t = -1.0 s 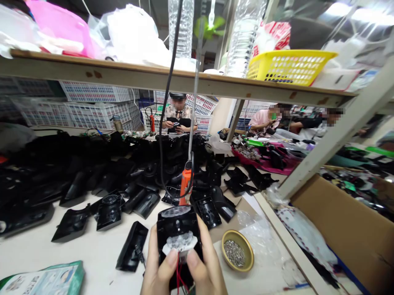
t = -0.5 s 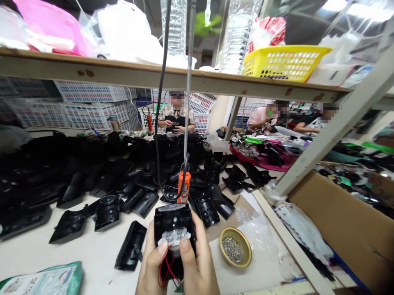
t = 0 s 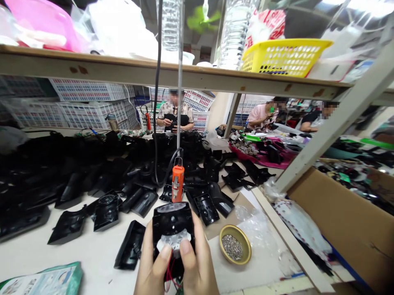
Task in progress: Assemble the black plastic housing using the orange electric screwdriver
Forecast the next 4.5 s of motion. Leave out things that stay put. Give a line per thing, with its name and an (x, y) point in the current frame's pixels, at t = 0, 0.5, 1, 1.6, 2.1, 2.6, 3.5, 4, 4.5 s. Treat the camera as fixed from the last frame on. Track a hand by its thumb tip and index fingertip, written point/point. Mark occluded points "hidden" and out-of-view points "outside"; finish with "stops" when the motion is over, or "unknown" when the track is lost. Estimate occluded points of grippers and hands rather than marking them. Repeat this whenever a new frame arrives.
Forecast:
black plastic housing: (174, 238) (172, 236) (171, 236) (173, 236) (181, 233) (187, 235) (178, 235) (173, 242) (173, 241)
clear and white LED module with red wires: (174, 242) (172, 236) (172, 236) (174, 238) (182, 236) (186, 241) (182, 242) (172, 273) (172, 251)
left hand: (168, 232)/(161, 214) (162, 231)/(158, 217) (162, 229)/(153, 215) (167, 230)/(158, 213) (169, 230)/(172, 210) (179, 236)/(175, 206) (175, 236)/(171, 213) (140, 226)/(166, 216) (145, 247)/(162, 215)
right hand: (185, 237)/(187, 209) (180, 237)/(182, 207) (181, 234)/(184, 205) (187, 231)/(184, 206) (195, 228)/(191, 206) (203, 231)/(190, 206) (198, 244)/(200, 204) (199, 256)/(188, 261) (201, 243)/(189, 246)

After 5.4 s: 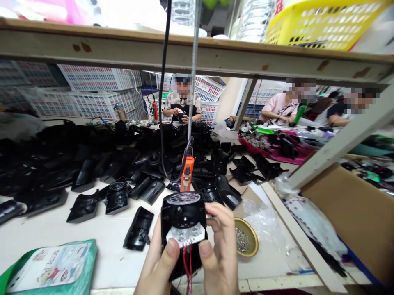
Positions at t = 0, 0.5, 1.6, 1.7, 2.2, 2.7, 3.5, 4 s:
black plastic housing: (183, 228) (182, 228) (148, 208) (150, 210) (160, 221) (163, 221) (163, 220) (160, 220)
clear and white LED module with red wires: (185, 234) (181, 231) (147, 202) (149, 203) (161, 212) (165, 212) (163, 215) (162, 215)
left hand: (175, 227)/(178, 202) (182, 230)/(172, 208) (155, 203)/(145, 197) (152, 205)/(143, 193) (168, 214)/(153, 198) (161, 211)/(155, 198) (169, 227)/(155, 200) (171, 225)/(148, 199)
right hand: (208, 239)/(207, 208) (189, 232)/(192, 200) (178, 240)/(173, 228) (181, 237)/(172, 229) (176, 228)/(169, 232) (173, 235)/(165, 238) (178, 237)/(182, 225) (191, 216)/(182, 219)

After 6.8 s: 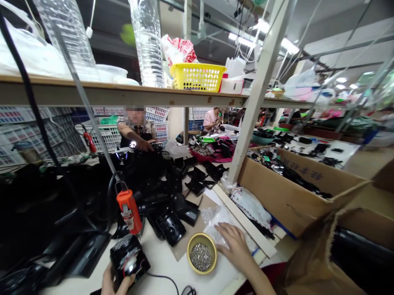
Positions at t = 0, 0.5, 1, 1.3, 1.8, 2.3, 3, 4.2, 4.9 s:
black plastic housing: hidden (132, 264) (124, 268) stops
clear and white LED module with red wires: hidden (130, 261) hidden hidden hidden hidden hidden hidden (110, 276)
clear plastic bag of round lenses: (222, 225) (239, 216) hidden hidden hidden hidden hidden outside outside
right hand: (219, 242)/(214, 227) (244, 197)/(240, 193) (155, 226)/(146, 217) (154, 274)/(147, 274) outside outside outside outside (171, 222)/(172, 235)

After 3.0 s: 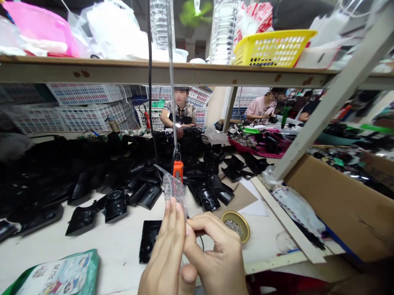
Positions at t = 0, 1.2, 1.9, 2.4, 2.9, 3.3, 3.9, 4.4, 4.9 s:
clear plastic bag of round lenses: (175, 209) (179, 234) (149, 239) (167, 237) (139, 234) (170, 229) (165, 229) (162, 231) (169, 233)
left hand: (192, 265)/(183, 207) (175, 245)/(174, 222) (126, 213)/(126, 214) (163, 226)/(165, 223) (111, 220)/(114, 222) (160, 219)/(162, 219) (147, 217)/(150, 220) (154, 221)/(157, 222) (154, 213)/(159, 219)
right hand: (190, 227)/(183, 236) (177, 229)/(180, 241) (218, 189)/(218, 199) (168, 215)/(171, 228) unknown

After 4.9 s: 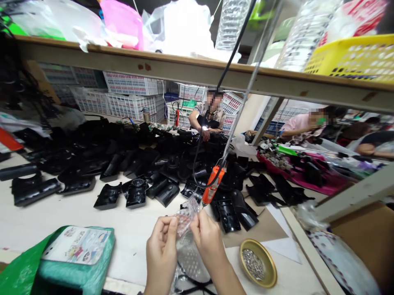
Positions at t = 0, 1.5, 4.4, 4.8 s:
clear plastic bag of round lenses: (188, 244) (176, 245) (188, 243) (175, 260)
left hand: (177, 217)/(178, 224) (184, 206)/(170, 222) (181, 239)/(177, 235) (165, 258)/(175, 256)
right hand: (197, 217)/(196, 227) (182, 236)/(177, 238) (202, 253)/(198, 252) (174, 257)/(181, 243)

